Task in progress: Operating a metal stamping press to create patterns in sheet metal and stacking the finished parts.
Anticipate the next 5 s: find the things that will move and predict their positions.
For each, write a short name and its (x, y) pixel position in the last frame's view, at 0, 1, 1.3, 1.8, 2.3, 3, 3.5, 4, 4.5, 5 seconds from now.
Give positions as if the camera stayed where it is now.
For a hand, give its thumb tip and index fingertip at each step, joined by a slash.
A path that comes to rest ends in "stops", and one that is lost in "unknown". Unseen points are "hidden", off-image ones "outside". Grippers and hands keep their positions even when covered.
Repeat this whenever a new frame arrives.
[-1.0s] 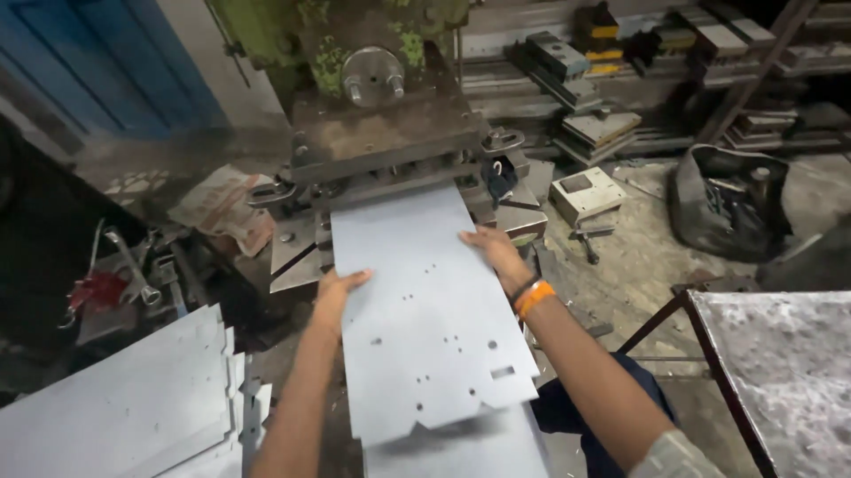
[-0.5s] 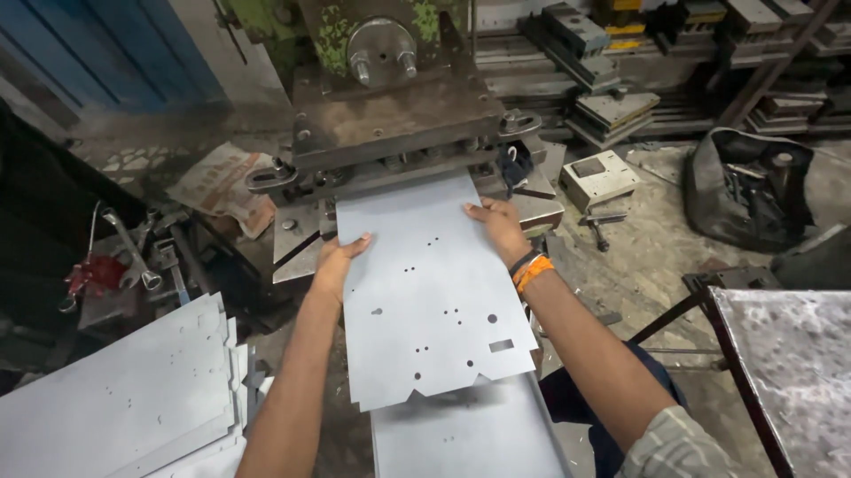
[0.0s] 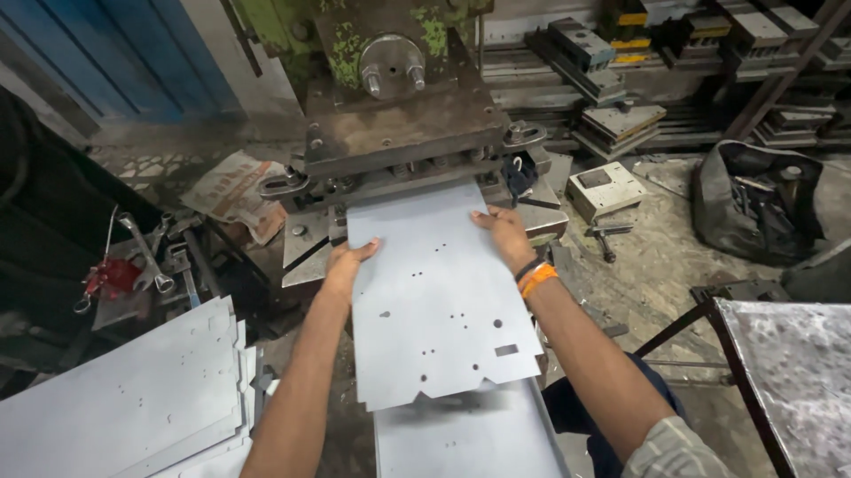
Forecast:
punched grey metal sheet: (433, 276) (432, 276) (429, 275) (432, 277) (433, 344) (433, 385) (466, 448) stops
punched grey metal sheet: (117, 396) (117, 396) (117, 396) (117, 396) (117, 396) (117, 396) (77, 421) (97, 462) (355, 414) (470, 360)
left hand: (382, 248)/(369, 242) (381, 245)/(368, 238) (377, 245)/(366, 240) (382, 245)/(368, 240) (399, 350)/(374, 326) (353, 404)/(330, 389) (171, 366)/(120, 369) outside outside (415, 426)/(402, 383)
right hand: (475, 215)/(479, 213) (472, 217)/(475, 217) (468, 217)/(475, 215) (467, 217)/(471, 216) (491, 315)/(504, 291) (493, 374)/(504, 350) (291, 405)/(292, 392) (272, 429)/(271, 425) (457, 393)/(423, 389) (563, 387)/(552, 357)

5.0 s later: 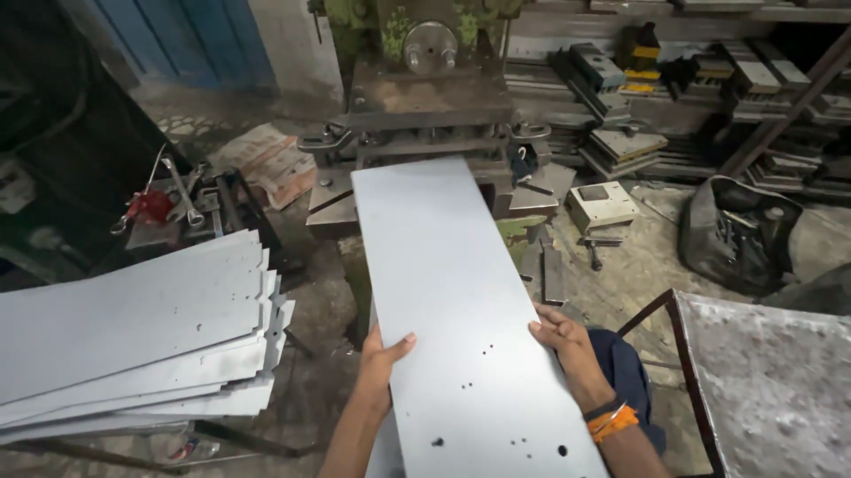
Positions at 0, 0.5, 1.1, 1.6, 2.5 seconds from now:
punched grey metal sheet: (459, 319) (462, 312) (435, 266) (434, 260) (431, 259)
left hand: (412, 344)/(403, 316) (402, 315)/(409, 302) (393, 235)/(385, 228) (394, 223)/(388, 219) (388, 222)/(387, 219)
right hand: (534, 329)/(529, 310) (549, 324)/(542, 305) (495, 218)/(495, 215) (487, 208)/(491, 205) (486, 208)/(483, 205)

